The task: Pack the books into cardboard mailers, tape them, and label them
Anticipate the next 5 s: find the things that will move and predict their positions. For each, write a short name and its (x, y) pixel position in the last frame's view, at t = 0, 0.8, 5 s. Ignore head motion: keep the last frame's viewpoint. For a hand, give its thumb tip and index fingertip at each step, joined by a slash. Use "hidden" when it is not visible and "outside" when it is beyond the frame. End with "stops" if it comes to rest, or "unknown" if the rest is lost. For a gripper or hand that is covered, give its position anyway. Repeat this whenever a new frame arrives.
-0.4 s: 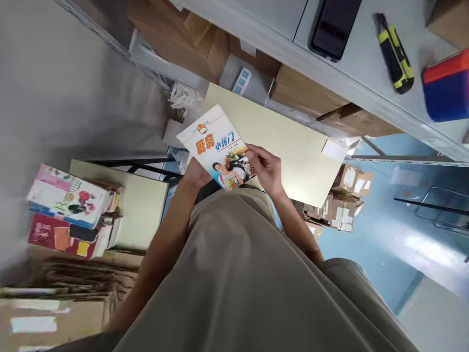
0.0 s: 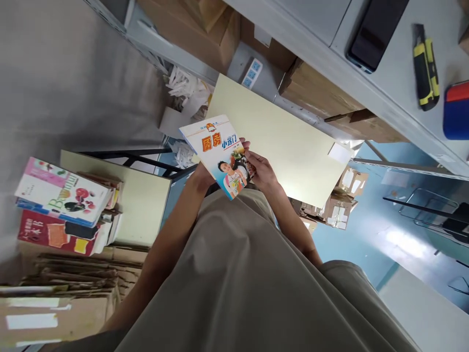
small white cookbook with orange and blue title: (220, 155) (231, 114) (231, 114)
right hand: (242, 149)/(240, 152) (245, 119)/(244, 119) (131, 100)/(155, 99)

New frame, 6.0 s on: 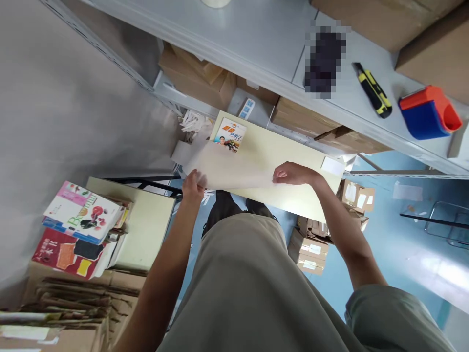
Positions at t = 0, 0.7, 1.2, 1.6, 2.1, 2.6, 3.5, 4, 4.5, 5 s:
small white cookbook with orange and blue title: (230, 135) (230, 135) (230, 135) (230, 135) (230, 135) (228, 138) (264, 158) (292, 187) (285, 182) (285, 182)
translucent wrapping sheet: (234, 166) (293, 185) (282, 181) (273, 177) (258, 166) (249, 160) (290, 175) (290, 175) (290, 175) (287, 178)
left hand: (199, 166)/(195, 170) (246, 182)/(240, 180) (239, 183)/(237, 173) (233, 190)/(234, 178) (227, 178)/(231, 175) (222, 143)/(220, 134) (264, 154)/(254, 156) (286, 183)/(280, 183) (278, 180)/(275, 180) (279, 179)/(274, 179)
right hand: (272, 183)/(275, 183) (312, 170)/(310, 172) (304, 174)/(303, 176) (301, 173)/(301, 171) (230, 163)/(230, 169) (233, 160)/(231, 171) (268, 169)/(260, 178) (296, 196)/(293, 199) (292, 194)/(290, 196) (305, 197)/(303, 199)

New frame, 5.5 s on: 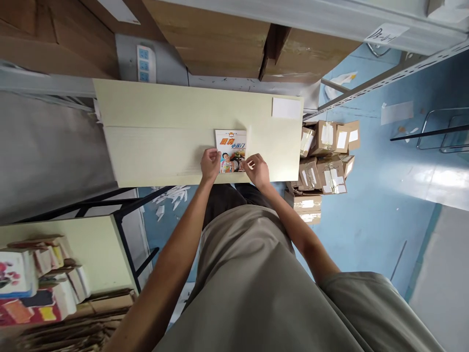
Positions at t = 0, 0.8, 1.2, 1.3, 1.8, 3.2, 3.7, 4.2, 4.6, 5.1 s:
small white cookbook with orange and blue title: (231, 152) (232, 150) (231, 147) (230, 148) (225, 149) (202, 151) stops
translucent wrapping sheet: (183, 154) (173, 153) (167, 151) (166, 152) (160, 153) (155, 153) (150, 154) stops
yellow and black utility knife: outside outside outside outside outside outside outside outside outside (203, 169)
left hand: (219, 151)/(217, 151) (227, 156)/(224, 155) (239, 161)/(231, 154) (246, 167)/(237, 154) (236, 169)/(238, 154) (207, 167)/(212, 176) (223, 145)/(228, 148) outside (182, 98)/(187, 100) (189, 172)/(196, 154)
right hand: (243, 160)/(244, 165) (240, 143)/(245, 144) (238, 141)/(242, 145) (238, 141)/(241, 144) (238, 149)/(225, 149) (201, 145)/(191, 130) (230, 143)/(220, 134) outside outside (205, 177)/(206, 165)

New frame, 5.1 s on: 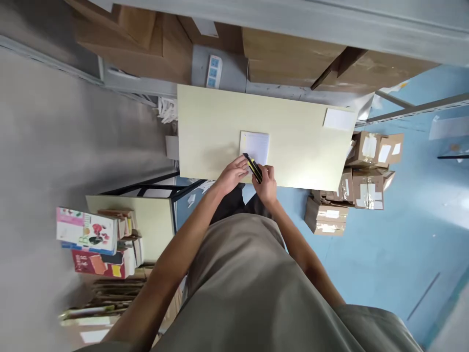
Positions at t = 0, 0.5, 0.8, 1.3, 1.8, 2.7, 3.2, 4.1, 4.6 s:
yellow and black utility knife: (254, 168) (255, 164) (248, 158) (240, 143) (239, 142) (239, 160) (237, 179) (304, 132) outside
left hand: (247, 171)/(250, 154) (239, 163)/(241, 153) (235, 155)/(240, 145) (235, 150)/(241, 137) (236, 150)/(242, 138) (239, 152)/(242, 139) (237, 150)/(241, 138) (274, 142)/(282, 141) (328, 48)/(342, 49)
right hand: (255, 176)/(256, 165) (254, 171)/(259, 162) (246, 165)/(253, 154) (240, 149)/(243, 136) (238, 146)/(242, 135) (238, 166)/(238, 154) (238, 186)/(237, 180) (295, 146)/(306, 122) outside

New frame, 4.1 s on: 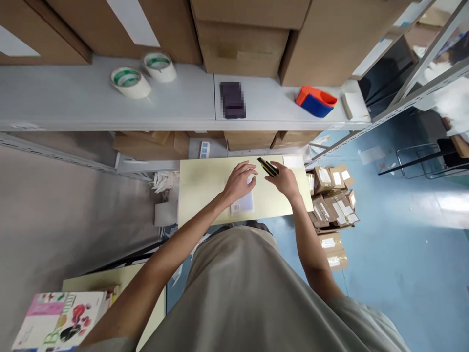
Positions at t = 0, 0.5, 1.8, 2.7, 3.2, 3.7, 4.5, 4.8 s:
small white cookbook with orange and blue title: (242, 199) (242, 199) (244, 194) (275, 176) (264, 180) (265, 183) (270, 181) (262, 180)
yellow and black utility knife: (269, 168) (276, 100) (279, 103) stops
left hand: (253, 178)/(258, 176) (262, 133)/(268, 132) (242, 203)/(241, 201) (265, 182)/(260, 183) (262, 191)/(262, 192) (259, 184)/(249, 174) (262, 189)/(246, 174) (265, 195)/(256, 179)
right hand: (267, 177)/(269, 163) (276, 102)/(277, 99) (241, 193)/(245, 195) (278, 176)/(271, 177) (260, 185)/(261, 191) (277, 175)/(270, 185) (282, 178)/(275, 189) (269, 186)/(264, 197)

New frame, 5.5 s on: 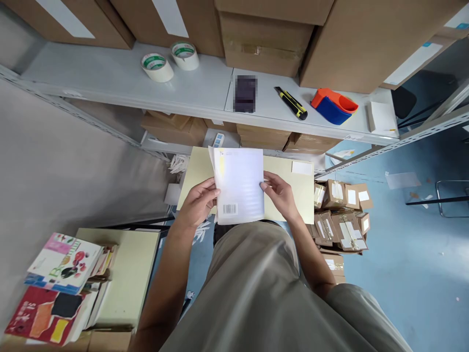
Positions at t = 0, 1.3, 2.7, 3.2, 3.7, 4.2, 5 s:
small white cookbook with orange and blue title: (240, 185) (200, 169) (204, 173) stops
left hand: (223, 189)/(229, 178) (198, 172)/(198, 164) outside/(135, 331) outside outside outside outside
right hand: (261, 183)/(259, 173) (205, 173)/(209, 173) (158, 304)/(169, 288) outside outside outside outside

